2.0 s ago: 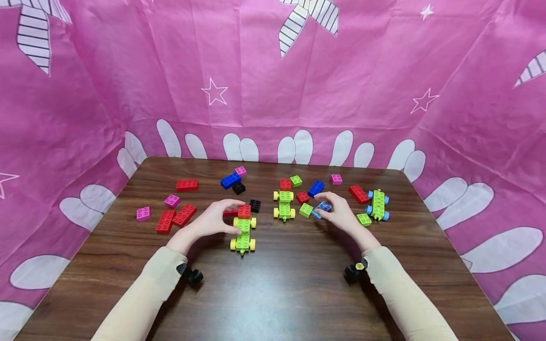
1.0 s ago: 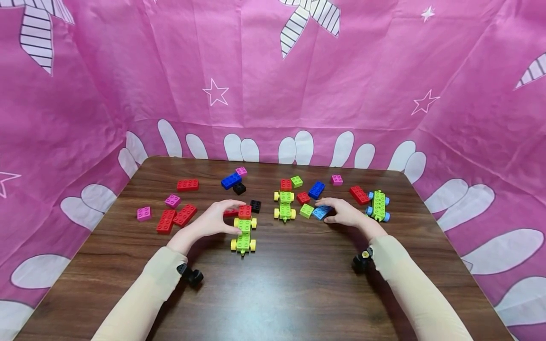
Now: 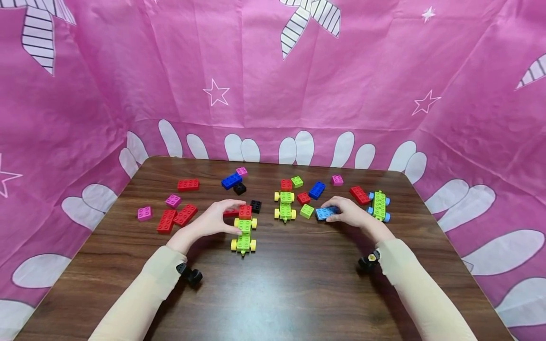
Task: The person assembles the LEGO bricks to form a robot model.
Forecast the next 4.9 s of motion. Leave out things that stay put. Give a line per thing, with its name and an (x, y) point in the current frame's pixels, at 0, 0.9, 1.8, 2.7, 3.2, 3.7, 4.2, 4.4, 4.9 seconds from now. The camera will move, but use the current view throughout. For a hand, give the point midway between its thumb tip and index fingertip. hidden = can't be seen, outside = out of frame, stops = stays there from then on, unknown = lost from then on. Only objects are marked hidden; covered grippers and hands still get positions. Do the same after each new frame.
light blue 2x4 brick: (327, 213) (297, 230) (280, 255) (278, 263) stops
red 2x4 brick: (231, 212) (231, 212) (228, 208) (230, 208) (227, 203) (228, 198) (243, 208) (250, 219) (262, 243)
left hand: (248, 218) (239, 203) (237, 208) (239, 210) (235, 203) (238, 198) (255, 210) (263, 223) (274, 247)
right hand: (330, 215) (298, 234) (281, 260) (279, 270) unknown

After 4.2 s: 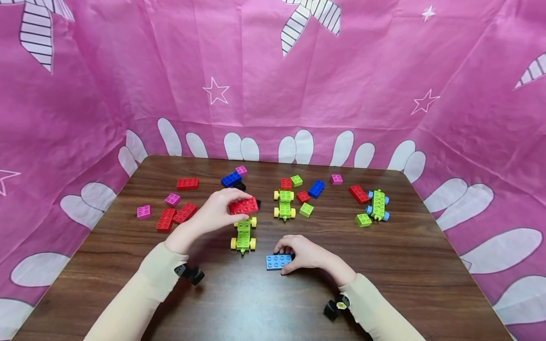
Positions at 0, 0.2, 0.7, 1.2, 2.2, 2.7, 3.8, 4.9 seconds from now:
red 2x4 brick: (243, 207) (251, 218) (262, 241) (267, 259) stops
left hand: (255, 209) (263, 222) (274, 246) (277, 263) (279, 269) stops

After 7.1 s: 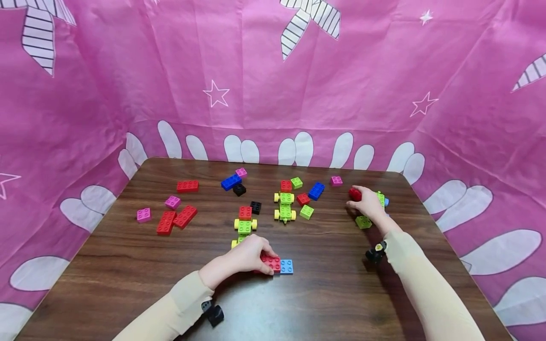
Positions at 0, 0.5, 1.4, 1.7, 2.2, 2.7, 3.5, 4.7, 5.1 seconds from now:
red 2x4 brick: (356, 194) (355, 195) (353, 195) (353, 194) (351, 193) (349, 193) (345, 194) (300, 236) (296, 250)
right hand: (358, 195) (357, 196) (356, 195) (358, 193) (357, 193) (357, 194) (352, 194) (302, 239) (299, 255)

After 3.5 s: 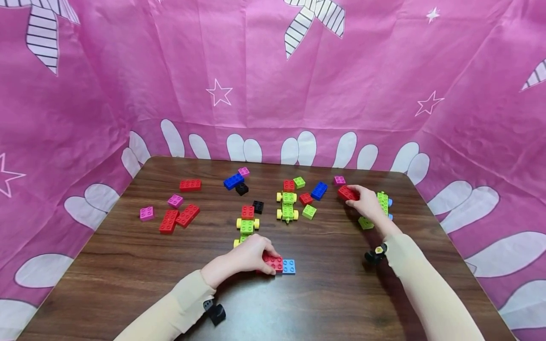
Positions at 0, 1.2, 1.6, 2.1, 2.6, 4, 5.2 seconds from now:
red 2x4 brick: (348, 194) (302, 236) (299, 251) (296, 259) (296, 261) stops
right hand: (355, 194) (305, 239) (301, 255) (299, 264) (299, 267) (292, 268) (292, 269)

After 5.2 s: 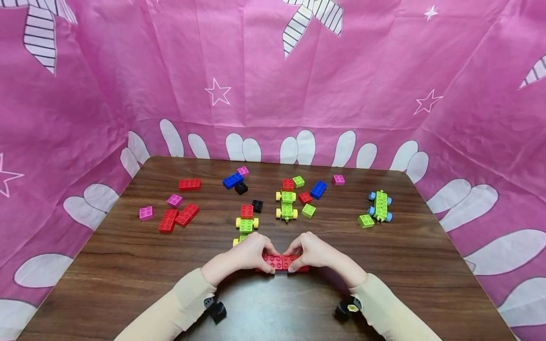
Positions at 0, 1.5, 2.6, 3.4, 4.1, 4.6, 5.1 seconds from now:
red 2x4 brick: (272, 261) (272, 262) (267, 261) (265, 263) (268, 258) (270, 243) (269, 224)
red 2x4 brick: (293, 262) (293, 262) (289, 261) (282, 262) (283, 255) (287, 241) (286, 225)
left hand: (282, 268) (282, 269) (276, 269) (268, 269) (267, 263) (270, 246) (267, 225)
right hand: (291, 268) (292, 269) (292, 268) (275, 270) (275, 264) (276, 249) (274, 230)

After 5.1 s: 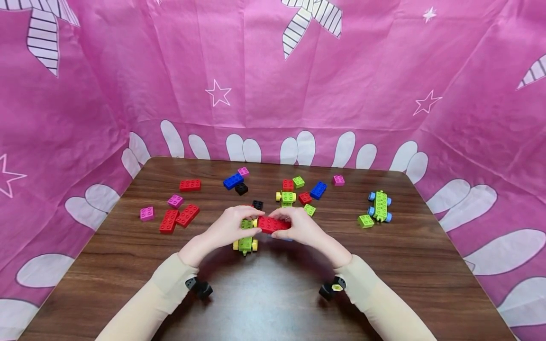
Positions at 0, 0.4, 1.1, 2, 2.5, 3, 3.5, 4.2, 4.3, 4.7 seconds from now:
light blue 2x4 brick: (287, 239) (281, 228) (274, 219) (268, 217) stops
red 2x4 brick: (270, 224) (268, 214) (259, 204) (254, 206) stops
red 2x4 brick: (286, 225) (283, 216) (275, 205) (269, 204) (267, 203) hidden hidden hidden hidden hidden
left hand: (267, 225) (263, 214) (253, 208) (251, 213) stops
right hand: (274, 230) (271, 219) (264, 207) (258, 208) stops

